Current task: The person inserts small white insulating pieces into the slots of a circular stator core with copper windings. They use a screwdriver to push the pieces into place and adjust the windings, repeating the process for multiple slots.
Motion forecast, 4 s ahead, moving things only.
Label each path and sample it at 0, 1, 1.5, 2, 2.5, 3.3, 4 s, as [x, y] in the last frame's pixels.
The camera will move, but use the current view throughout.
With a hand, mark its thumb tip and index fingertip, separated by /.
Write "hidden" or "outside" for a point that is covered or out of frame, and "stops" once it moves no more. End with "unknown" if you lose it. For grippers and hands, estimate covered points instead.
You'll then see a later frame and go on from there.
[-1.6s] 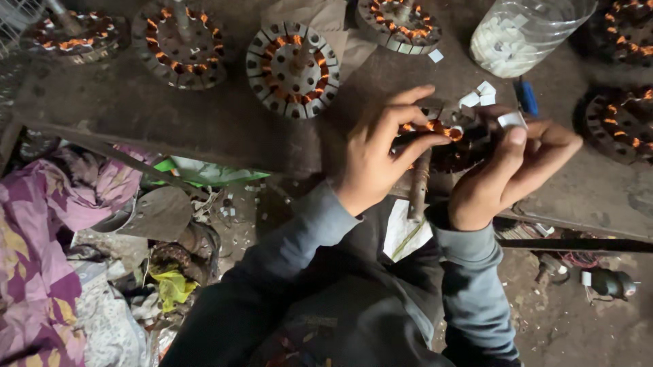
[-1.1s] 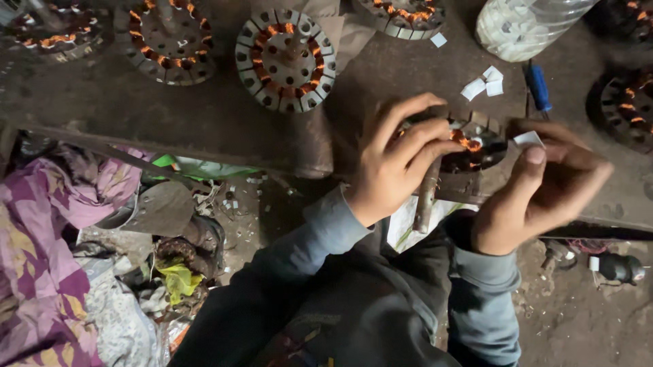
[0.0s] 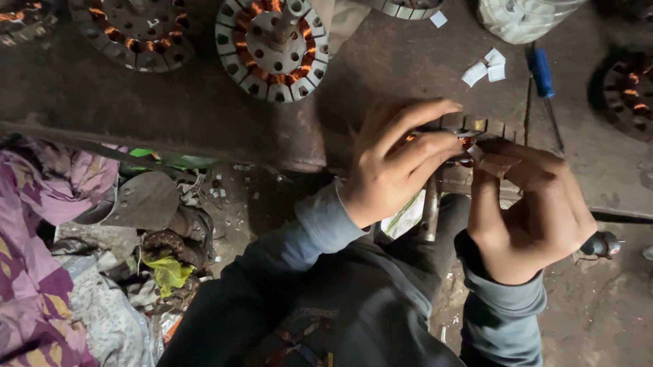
copper-wound stator with shaft: [454, 141] [454, 137] [453, 124] [452, 125] [450, 117] [454, 123] [463, 130]
left hand: [453, 152]/[450, 141] [452, 160]/[451, 123] [464, 147]/[475, 109] [462, 145]/[472, 108] [474, 139]/[477, 108] [478, 139]/[477, 99] [471, 152]/[476, 109]
right hand: [490, 160]/[491, 161] [497, 156]/[493, 154] [502, 155]/[495, 148] [500, 143]/[496, 138] [497, 132]/[495, 125] [504, 140]/[500, 128] [511, 151]/[511, 148]

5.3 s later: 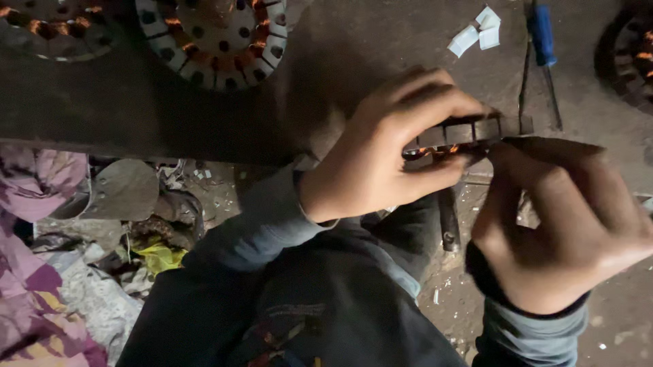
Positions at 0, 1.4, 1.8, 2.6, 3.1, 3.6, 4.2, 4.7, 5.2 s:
copper-wound stator with shaft: [459, 137] [465, 132] [464, 160] [438, 212] [439, 217] [452, 179] [457, 177] [460, 136] [454, 117]
blue-handled screwdriver: [546, 59] [546, 59] [546, 59] [546, 59] [546, 59] [546, 59] [546, 59] [546, 59] [652, 146]
left hand: [467, 160]/[480, 119] [471, 157]/[473, 110] [468, 187]/[466, 136] [440, 243]/[441, 204] [440, 236]/[448, 211] [460, 204]/[462, 157] [462, 200]/[464, 155] [460, 149]/[452, 108] [477, 133]/[478, 94]
right hand: [525, 174]/[506, 153] [511, 164]/[501, 139] [497, 203]/[535, 116] [436, 247]/[471, 185] [430, 256]/[473, 191] [446, 216]/[483, 156] [439, 218]/[495, 132] [568, 88]/[604, 77] [648, 129]/outside

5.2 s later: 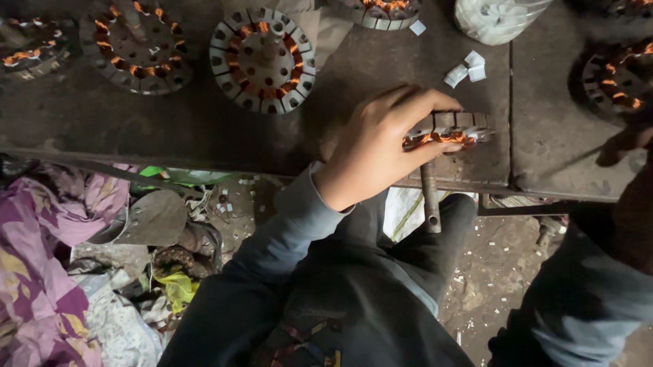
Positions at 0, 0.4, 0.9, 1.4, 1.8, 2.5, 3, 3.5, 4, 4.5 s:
copper-wound stator with shaft: [434, 131] [433, 129] [433, 130] [445, 140] [439, 134] [435, 135] [423, 135] [417, 141] [432, 141] [429, 139]
blue-handled screwdriver: [607, 149] [578, 115] [560, 116] [618, 135] [586, 125] [548, 102] [544, 102] stops
left hand: [455, 143]/[450, 110] [458, 153]/[447, 110] [450, 150]/[445, 116] [464, 159]/[456, 125] [460, 154]/[449, 123] [457, 153]/[440, 122] [432, 155]/[423, 122] [425, 160]/[418, 123] [440, 162]/[430, 125] [438, 160]/[429, 123]
right hand: [612, 140]/[618, 125] [561, 132]/[593, 99] [533, 129]/[605, 78] [638, 154]/outside [618, 131]/[605, 126] [526, 111]/[566, 66] [543, 128]/[556, 95] [551, 112]/[560, 108] [426, 33]/[431, 13] [532, 61]/[538, 51]

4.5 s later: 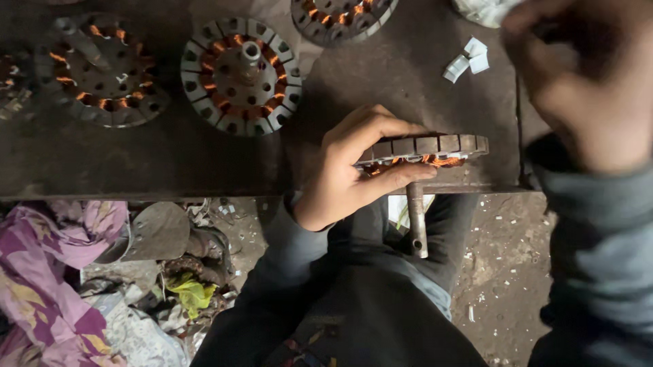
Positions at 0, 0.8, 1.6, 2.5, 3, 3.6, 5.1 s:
copper-wound stator with shaft: [418, 151] [410, 152] [406, 153] [415, 152] [399, 148] [409, 147] [417, 187]
left hand: [429, 173]/[416, 133] [417, 175]/[422, 137] [422, 171]/[414, 155] [420, 171]/[420, 166] [419, 167]/[412, 123] [422, 162]/[418, 121] [416, 207]/[417, 169]
right hand: [525, 54]/[531, 44] [467, 174]/[469, 176] [449, 167]/[457, 168] [450, 174]/[443, 169] [457, 174]/[447, 165] [462, 157]/[451, 153] [418, 216]/[444, 162]

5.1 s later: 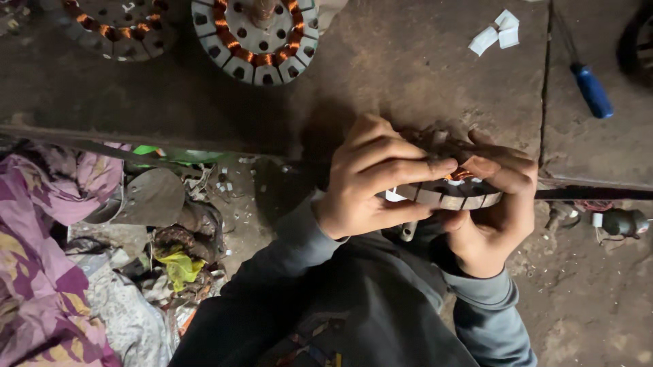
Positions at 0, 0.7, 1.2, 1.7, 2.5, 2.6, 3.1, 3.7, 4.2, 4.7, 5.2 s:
copper-wound stator with shaft: [444, 183] [446, 162] [461, 115] [461, 120] [464, 127] [462, 129] [461, 130] [466, 131] [477, 143] [479, 150] [485, 141]
blue-handled screwdriver: [580, 71] [580, 71] outside [620, 117] outside outside [613, 108] hidden hidden [592, 104] [592, 104]
small white insulating piece: [508, 38] [508, 38] [508, 38] [508, 38] [508, 38] [508, 38] [508, 38] [508, 38] [508, 38] [539, 39] [570, 30]
left hand: [438, 204]/[448, 164] [460, 184]/[439, 139] [504, 141]/[483, 86] [493, 140]/[490, 96] [491, 157]/[476, 110] [491, 157]/[475, 113] [494, 155]/[471, 109] [483, 153]/[466, 114] [490, 168]/[476, 131] [493, 177]/[483, 133] [507, 171]/[498, 127]
right hand: [442, 215]/[476, 160] [611, 118]/[636, 113] outside outside outside outside [603, 136]/[652, 98] outside [574, 59]/[574, 28] [563, 49]/[574, 17] [588, 41]/[594, 11]

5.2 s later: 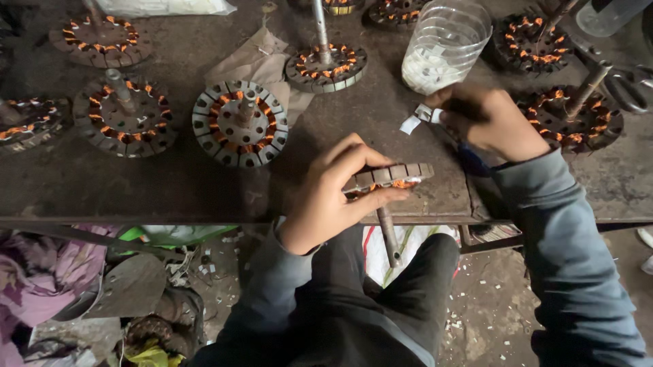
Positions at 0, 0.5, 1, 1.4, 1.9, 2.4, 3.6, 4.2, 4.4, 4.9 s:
copper-wound stator with shaft: [382, 179] [376, 174] [365, 172] [366, 173] [367, 176] [364, 181] [362, 174] [365, 174] [366, 175] [366, 184]
small white insulating piece: [437, 116] [408, 146] stops
small white insulating piece: hidden hidden [398, 180] [386, 182] [385, 185] [392, 189] [384, 182] hidden hidden hidden
left hand: [403, 197]/[385, 169] [395, 188]/[375, 162] [383, 189]/[364, 158] [384, 191]/[365, 163] [383, 201]/[368, 165] [376, 199]/[370, 170] [380, 190]/[372, 163] [380, 188]/[373, 163] [377, 194]/[375, 157] [379, 203]/[374, 172]
right hand: [443, 120]/[439, 104] [447, 123]/[442, 108] [415, 181]/[419, 180] [407, 189]/[403, 181] [406, 197]/[401, 186] [410, 195]/[410, 192] [400, 190]/[395, 169] [394, 182]/[392, 172] [388, 183]/[387, 179] [412, 207]/[391, 190]

